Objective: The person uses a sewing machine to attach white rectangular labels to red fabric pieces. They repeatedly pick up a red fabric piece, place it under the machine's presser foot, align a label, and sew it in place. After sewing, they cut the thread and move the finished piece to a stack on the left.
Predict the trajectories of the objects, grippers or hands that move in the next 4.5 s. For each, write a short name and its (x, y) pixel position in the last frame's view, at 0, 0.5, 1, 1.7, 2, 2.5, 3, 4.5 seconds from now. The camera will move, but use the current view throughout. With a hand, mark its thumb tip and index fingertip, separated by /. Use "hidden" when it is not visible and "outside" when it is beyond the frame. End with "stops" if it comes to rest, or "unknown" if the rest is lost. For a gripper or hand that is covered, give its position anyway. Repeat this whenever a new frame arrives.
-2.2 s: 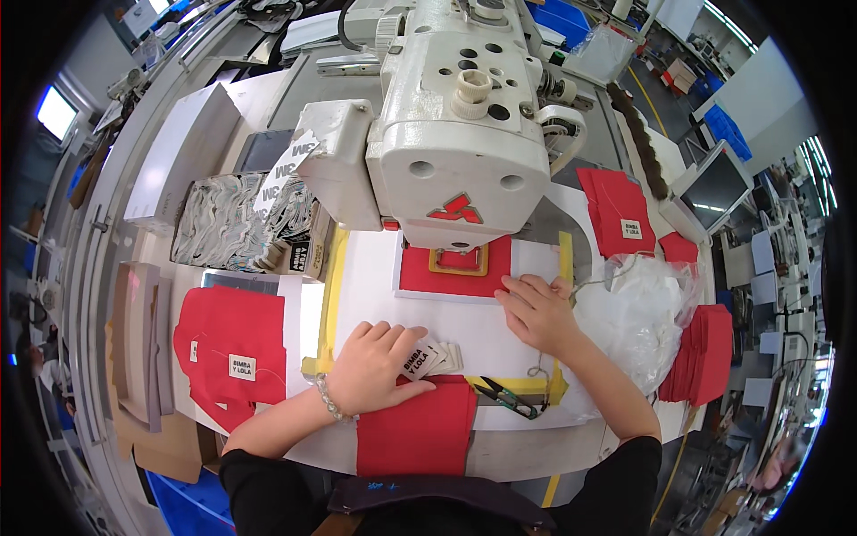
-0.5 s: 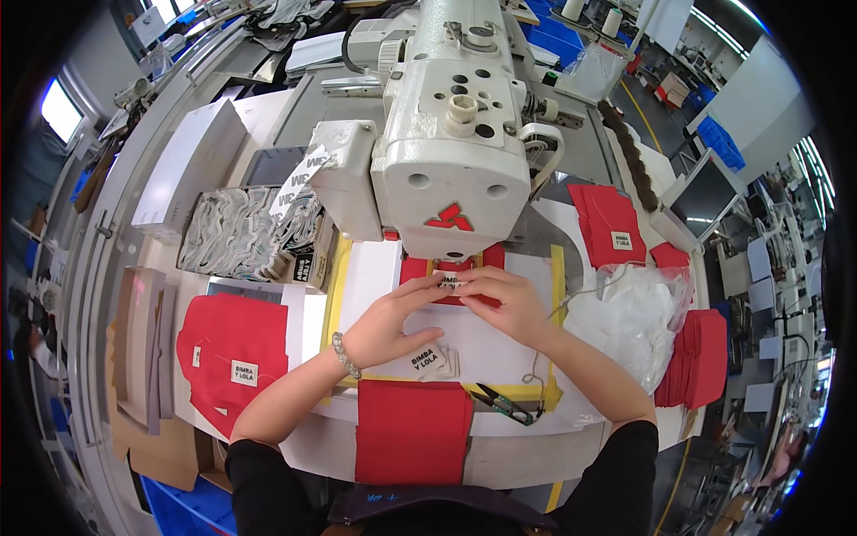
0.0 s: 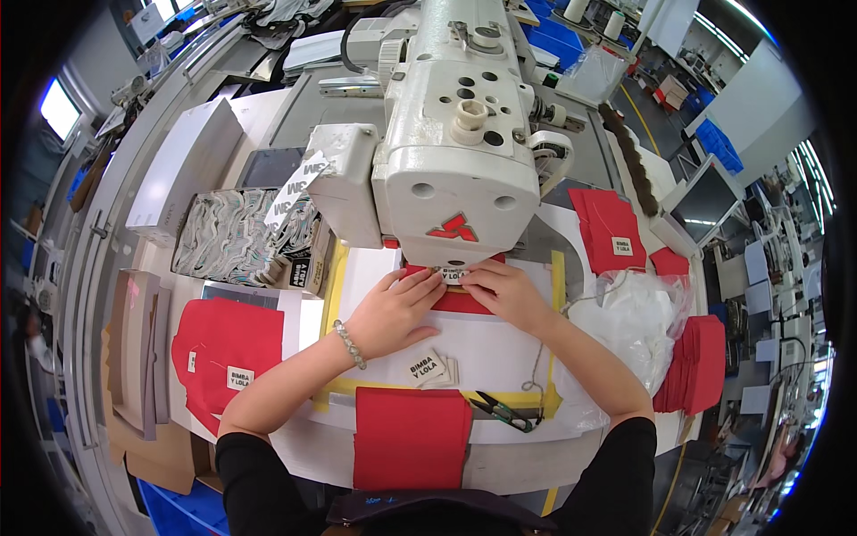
left hand: (434, 330)/(442, 288) (444, 339)/(451, 285) (446, 333)/(450, 275) (431, 319)/(420, 262) (434, 318)/(418, 262) (435, 318)/(422, 262) (434, 318)/(422, 263) (430, 303)/(419, 261)
right hand: (470, 293)/(466, 283) (468, 291)/(467, 283) (477, 305)/(471, 284) (457, 304)/(447, 282) (461, 306)/(448, 284) (472, 304)/(452, 283) (469, 304)/(454, 284) (466, 291)/(458, 271)

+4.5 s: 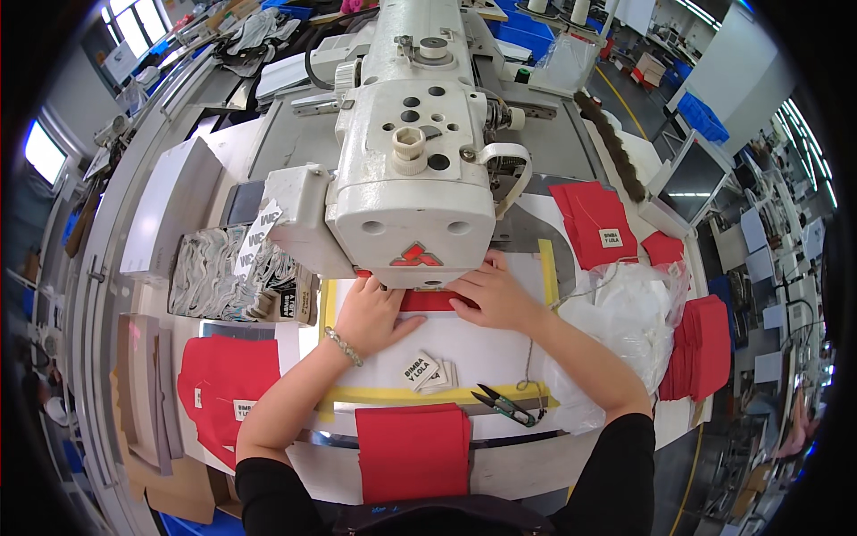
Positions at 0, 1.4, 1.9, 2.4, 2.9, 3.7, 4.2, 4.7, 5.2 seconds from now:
white BIMBA Y LOLA label: hidden (416, 291) (416, 292) (417, 292) (422, 292) (423, 293) (427, 292) (430, 291) (434, 290)
left hand: (421, 319)/(405, 278) (395, 315)/(401, 296) (400, 308)/(402, 298) (399, 308)/(405, 300) (404, 308)/(417, 298) (404, 308)/(425, 294) (400, 308)/(425, 295) (400, 304)/(419, 291) (395, 300)/(401, 291)
right hand: (455, 303)/(445, 284) (445, 318)/(434, 311) (443, 316)/(434, 306) (441, 312)/(436, 300) (441, 313)/(435, 299) (440, 313)/(436, 300) (441, 316)/(437, 305) (446, 316)/(446, 311) (449, 305)/(450, 303)

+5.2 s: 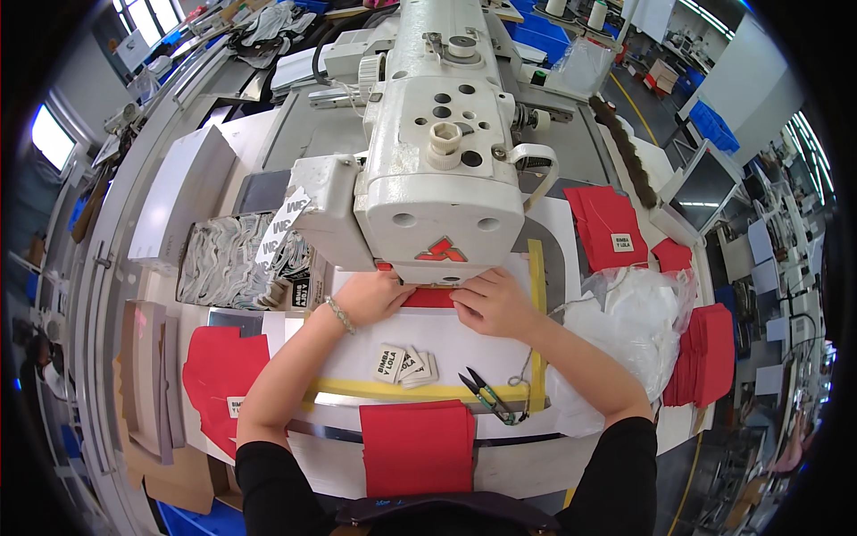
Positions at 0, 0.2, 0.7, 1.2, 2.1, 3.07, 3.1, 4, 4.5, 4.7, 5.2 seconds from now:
red fabric piece: (430, 295) (430, 295) (430, 295) (430, 295) (430, 295) (454, 302) (453, 303) (425, 356) (353, 339) (352, 342) (341, 356)
white BIMBA Y LOLA label: (447, 287) (448, 287) (452, 286) (452, 286) (452, 286) (453, 281) (452, 282) (426, 358) (364, 353) (365, 356) (356, 371)
green and black thread snips: (487, 397) (487, 397) (487, 397) (487, 397) (487, 397) (487, 397) (487, 397) (487, 397) (515, 419) (504, 426) (501, 382)
left hand: (407, 295)/(413, 286) (404, 297)/(409, 287) (402, 312)/(409, 294) (404, 312)/(410, 297) (406, 310)/(409, 298) (405, 314)/(417, 302) (405, 315)/(417, 303) (389, 378)/(399, 366) (339, 375)/(341, 377) (344, 379)/(344, 382) (341, 393)/(341, 397)
right hand: (461, 303)/(462, 300) (461, 302)/(457, 299) (483, 317)/(482, 315) (484, 317)/(484, 315) (483, 317)/(482, 314) (504, 316)/(500, 307) (503, 314)/(500, 307) (490, 393)/(494, 389) (520, 423)/(534, 409) (520, 423)/(527, 411) (501, 376)/(511, 359)

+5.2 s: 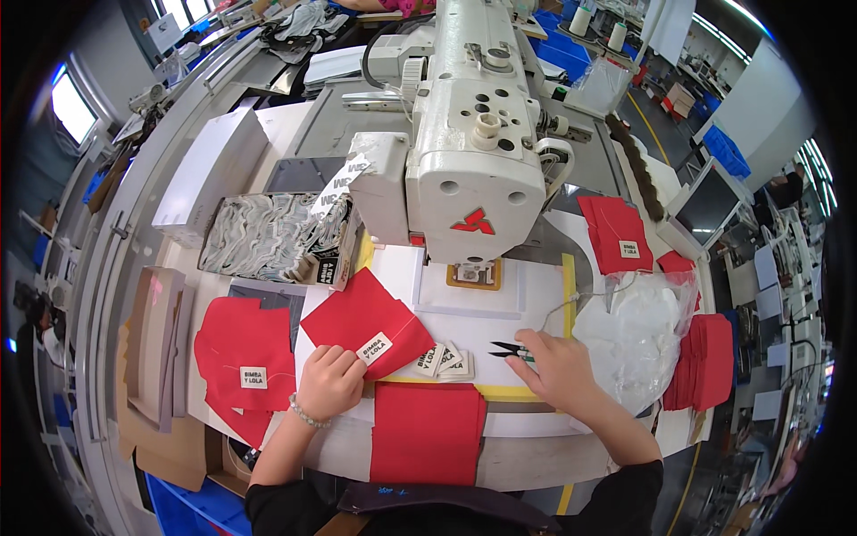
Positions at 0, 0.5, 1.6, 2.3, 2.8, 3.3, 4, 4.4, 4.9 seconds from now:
red fabric piece: (366, 326) (363, 332) (349, 316) (271, 342) (259, 353) stops
white BIMBA Y LOLA label: (374, 348) (370, 356) hidden (266, 360) (257, 376) stops
green and black thread snips: (518, 352) (446, 312) (486, 315) (545, 329) (550, 338) (557, 341) (558, 348) stops
left hand: (355, 371)/(355, 374) (349, 380)/(347, 383) (333, 319)/(321, 311) (226, 373)/(236, 366) (225, 371)/(231, 365) (376, 350)/(384, 344) (412, 348)/(422, 343) (415, 353)/(430, 345) (422, 356)/(438, 347)
right hand: (511, 363)/(522, 347) (453, 318)/(440, 301) (479, 323)/(487, 305) (540, 335)/(547, 314) (545, 347)/(552, 326) (554, 352)/(558, 338) (611, 338)/(612, 331) (606, 326)/(606, 327) (609, 330)/(614, 327)

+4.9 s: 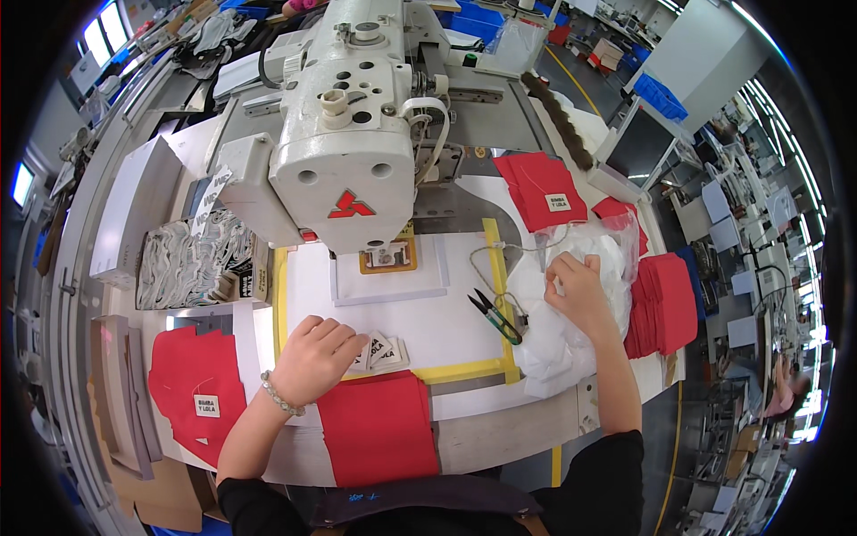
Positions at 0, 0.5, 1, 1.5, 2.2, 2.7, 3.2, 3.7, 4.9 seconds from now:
thin white backing sheet: (557, 285) (489, 296) (401, 307) (397, 287) (390, 267) (391, 264) (389, 262) stops
red fabric piece: (379, 429) (379, 429) (379, 429) (379, 429) (379, 429) (379, 429) (379, 429) (380, 432) (401, 417)
left hand: (352, 352)/(365, 340) (412, 381)/(446, 375) (384, 322)/(388, 315) (388, 335)/(396, 293) (389, 337)/(381, 274) (402, 343)/(394, 269) (402, 342)/(395, 270) (382, 409)/(386, 402) (394, 429)/(404, 429)
right hand: (549, 289)/(553, 285) (435, 395)/(429, 381) (416, 317)/(414, 307) (422, 306)/(411, 285) (416, 307)/(409, 274) (415, 305)/(408, 275) (417, 306)/(410, 274) (447, 388)/(428, 375) (440, 454)/(426, 455)

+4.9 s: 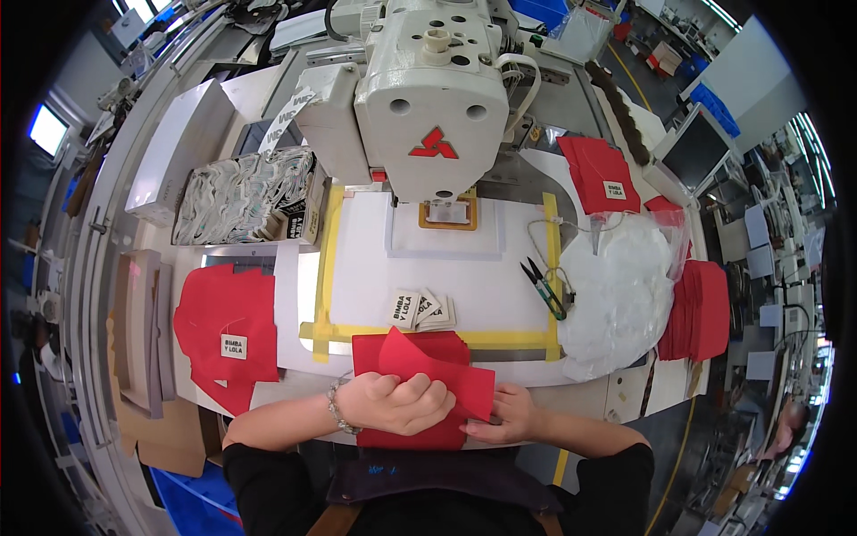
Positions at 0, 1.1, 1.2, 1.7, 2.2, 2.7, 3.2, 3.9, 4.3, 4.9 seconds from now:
red fabric piece: (437, 379) (510, 258) (507, 254) (463, 229) (448, 228) stops
left hand: (430, 390)/(440, 390) (450, 288)/(461, 275) (447, 283)/(459, 270) (411, 264)/(422, 249) (407, 255)/(410, 235) (395, 266)/(388, 242) (396, 267)/(391, 251) (398, 266)/(391, 250) (399, 266)/(394, 248) (399, 266)/(402, 251)
right hand: (468, 424)/(457, 422) (533, 307)/(553, 251) (531, 303)/(551, 246) (512, 258)/(514, 205) (503, 253)/(483, 237) (504, 256)/(483, 242) (505, 257)/(485, 243) (503, 259)/(496, 249) (502, 269)/(496, 254) (506, 286)/(491, 259)

